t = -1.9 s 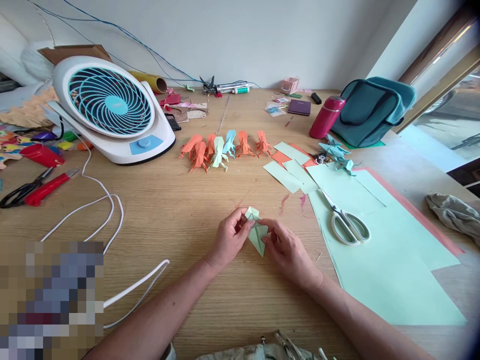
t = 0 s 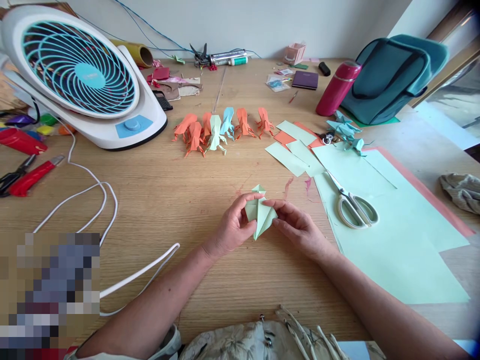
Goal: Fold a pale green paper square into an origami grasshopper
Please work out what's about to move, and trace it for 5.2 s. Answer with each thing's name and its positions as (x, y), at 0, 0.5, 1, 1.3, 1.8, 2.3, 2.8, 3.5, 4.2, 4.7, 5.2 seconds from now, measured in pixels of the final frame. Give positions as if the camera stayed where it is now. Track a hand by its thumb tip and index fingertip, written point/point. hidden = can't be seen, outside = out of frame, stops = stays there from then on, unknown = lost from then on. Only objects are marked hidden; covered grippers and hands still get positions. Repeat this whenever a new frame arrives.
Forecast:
pale green folded origami paper: (260, 213) (256, 222) (260, 228) (261, 226) (256, 217) (256, 217) (258, 226) (261, 230) (265, 233) (267, 238) (262, 232)
left hand: (255, 221)/(264, 198) (262, 216)/(260, 213) (254, 215)/(255, 215) (258, 215)/(258, 220) (255, 212)/(248, 222) (253, 219)/(253, 221) (256, 217)/(260, 212) (260, 220)/(265, 217) (269, 233)/(276, 222) (258, 226)/(281, 224) (253, 223)/(276, 209)
right hand: (272, 218)/(263, 204) (270, 226)/(262, 218) (267, 221)/(265, 217) (261, 225)/(265, 221) (264, 226)/(267, 226) (265, 227)/(266, 226) (269, 222)/(262, 226) (264, 224)/(268, 221) (265, 225)/(268, 216) (269, 218)/(268, 215) (265, 228)/(262, 213)

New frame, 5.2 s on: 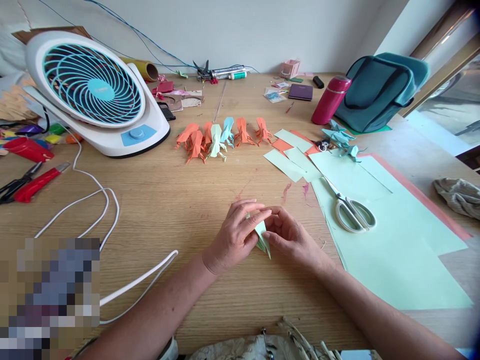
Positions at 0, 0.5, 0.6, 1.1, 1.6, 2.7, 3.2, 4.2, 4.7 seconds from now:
pale green folded origami paper: (261, 235) (259, 224) (259, 222) (254, 222) (260, 219) (262, 225) (267, 229) (253, 243) (250, 252)
left hand: (252, 226)/(275, 212) (254, 231)/(260, 198) (257, 233)/(259, 197) (260, 223)/(253, 220) (251, 219)/(254, 209) (258, 225)/(261, 225) (264, 239)/(269, 228) (260, 228)/(263, 227) (263, 232)/(271, 231)
right hand: (263, 231)/(261, 217) (265, 228)/(267, 221) (266, 227)/(267, 220) (263, 236)/(265, 224) (273, 225)/(268, 221) (273, 228)/(272, 224) (274, 227)/(271, 226) (274, 227)/(267, 227) (270, 231)/(265, 231)

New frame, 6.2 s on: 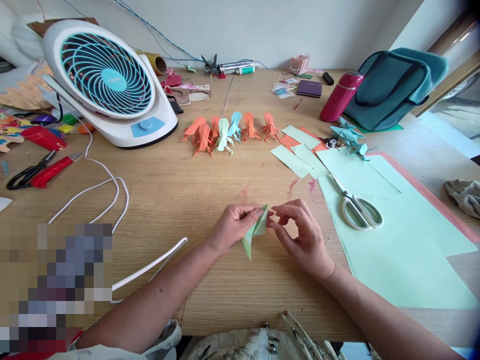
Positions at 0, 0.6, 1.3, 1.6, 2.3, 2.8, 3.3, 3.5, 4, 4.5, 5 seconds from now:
pale green folded origami paper: (254, 229) (256, 226) (262, 232) (268, 221) (272, 218) (271, 220) (271, 219) (270, 220) (268, 221) stops
left hand: (269, 211)/(274, 219) (262, 206)/(268, 217) (270, 218)/(272, 232) (275, 228)/(284, 224) (271, 225)/(283, 222) (270, 225)/(279, 225) (268, 225)/(277, 224) (266, 224)/(273, 224) (267, 225)/(273, 222) (273, 227)/(275, 219) (272, 227)/(273, 216)
right hand: (273, 226)/(270, 213) (258, 250)/(249, 247) (269, 229)/(275, 237) (271, 222)/(276, 229) (274, 219)/(277, 214) (276, 221)/(276, 221) (278, 219)/(278, 218) (276, 219)/(277, 221) (277, 221)/(275, 222) stops

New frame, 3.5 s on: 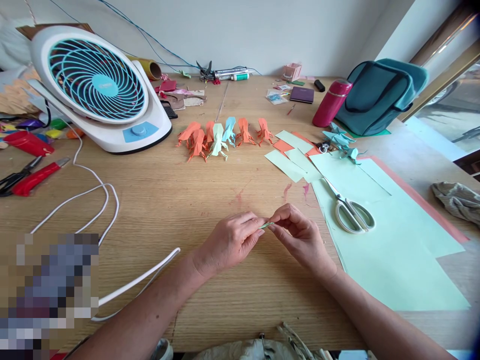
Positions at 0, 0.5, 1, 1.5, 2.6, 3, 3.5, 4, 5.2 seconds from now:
pale green folded origami paper: (265, 226) (262, 227) (259, 226) (260, 226) (258, 227) (256, 212) (258, 214) (258, 213) (258, 219)
left hand: (261, 230)/(268, 229) (262, 231)/(268, 228) (267, 233)/(270, 224) (267, 233)/(268, 222) (264, 233)/(266, 220) (249, 211)/(249, 209) (249, 213)/(250, 212) (244, 212)/(253, 210) (250, 221)/(257, 220)
right hand: (270, 225)/(271, 227) (272, 227)/(270, 229) (269, 228)/(268, 229) (268, 228)/(268, 230) (271, 225)/(273, 231) (278, 218)/(281, 224) (280, 217)/(283, 224) (280, 218)/(280, 223) (277, 222)/(279, 228)

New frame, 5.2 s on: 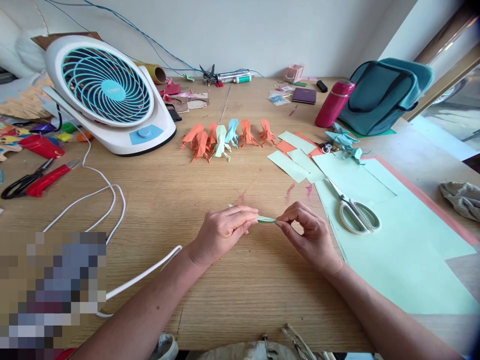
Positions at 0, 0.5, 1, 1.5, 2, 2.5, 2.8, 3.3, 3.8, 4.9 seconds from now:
pale green folded origami paper: (262, 219) (270, 228) (269, 232) (266, 233) (267, 229) (268, 227) (268, 232) (265, 226) (265, 225) (264, 218)
left hand: (254, 221)/(261, 220) (261, 227)/(266, 229) (264, 230)/(265, 235) (259, 229)/(261, 237) (261, 226)/(263, 232) (263, 226)/(264, 229) (264, 229)/(265, 235) (259, 220)/(258, 226) (261, 223)/(260, 223) (250, 210)/(251, 218)
right hand: (280, 221)/(283, 228) (274, 229)/(270, 228) (276, 231)/(271, 233) (274, 233)/(270, 235) (274, 231)/(272, 231) (276, 231)/(272, 230) (274, 233)/(271, 234) (277, 226)/(279, 232) (278, 225)/(278, 231) (275, 225)/(272, 219)

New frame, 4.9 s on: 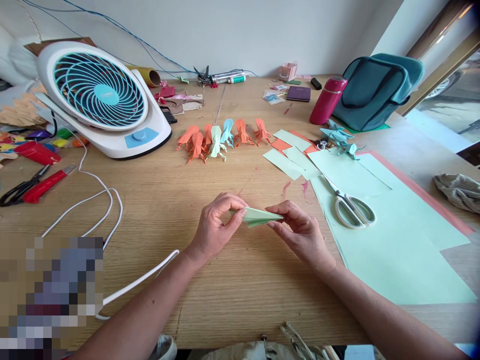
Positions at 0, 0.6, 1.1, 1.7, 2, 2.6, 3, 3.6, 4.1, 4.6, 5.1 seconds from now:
pale green folded origami paper: (259, 216) (249, 215) (252, 229) (258, 214) (255, 219) (264, 234) (265, 238) (261, 227) (260, 224) (267, 223) (261, 222)
left hand: (245, 209)/(245, 216) (241, 206)/(241, 211) (251, 216)/(254, 205) (264, 227)/(256, 216) (262, 226)/(254, 226) (272, 236)/(260, 243) (270, 235)/(256, 246) (265, 225)/(259, 231) (262, 222)/(259, 218) (269, 240)/(270, 217) (252, 220)/(257, 214)
right hand: (270, 222)/(267, 216) (268, 221)/(274, 231) (260, 232)/(264, 235) (262, 226)/(269, 230) (259, 231)/(265, 232) (264, 230)/(268, 235) (265, 227)/(271, 235) (272, 213)/(270, 220) (269, 222)/(266, 212) stops

